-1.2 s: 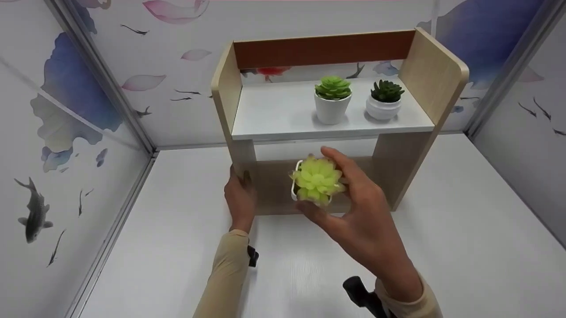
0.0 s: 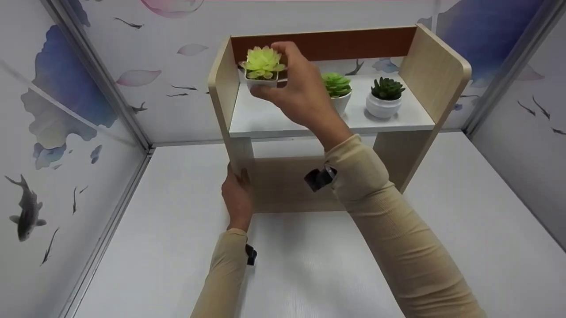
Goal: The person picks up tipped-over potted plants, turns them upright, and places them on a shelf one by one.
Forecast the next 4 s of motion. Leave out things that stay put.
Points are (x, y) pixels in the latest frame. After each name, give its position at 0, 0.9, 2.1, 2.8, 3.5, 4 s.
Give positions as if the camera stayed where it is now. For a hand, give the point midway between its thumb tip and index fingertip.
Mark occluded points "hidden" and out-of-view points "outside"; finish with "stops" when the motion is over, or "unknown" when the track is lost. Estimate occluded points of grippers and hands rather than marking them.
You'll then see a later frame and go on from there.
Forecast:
yellow-green succulent in a square white pot: (263, 70) (268, 100) stops
right hand: (266, 73) (275, 100) (293, 110) (367, 173) (372, 243) (371, 260)

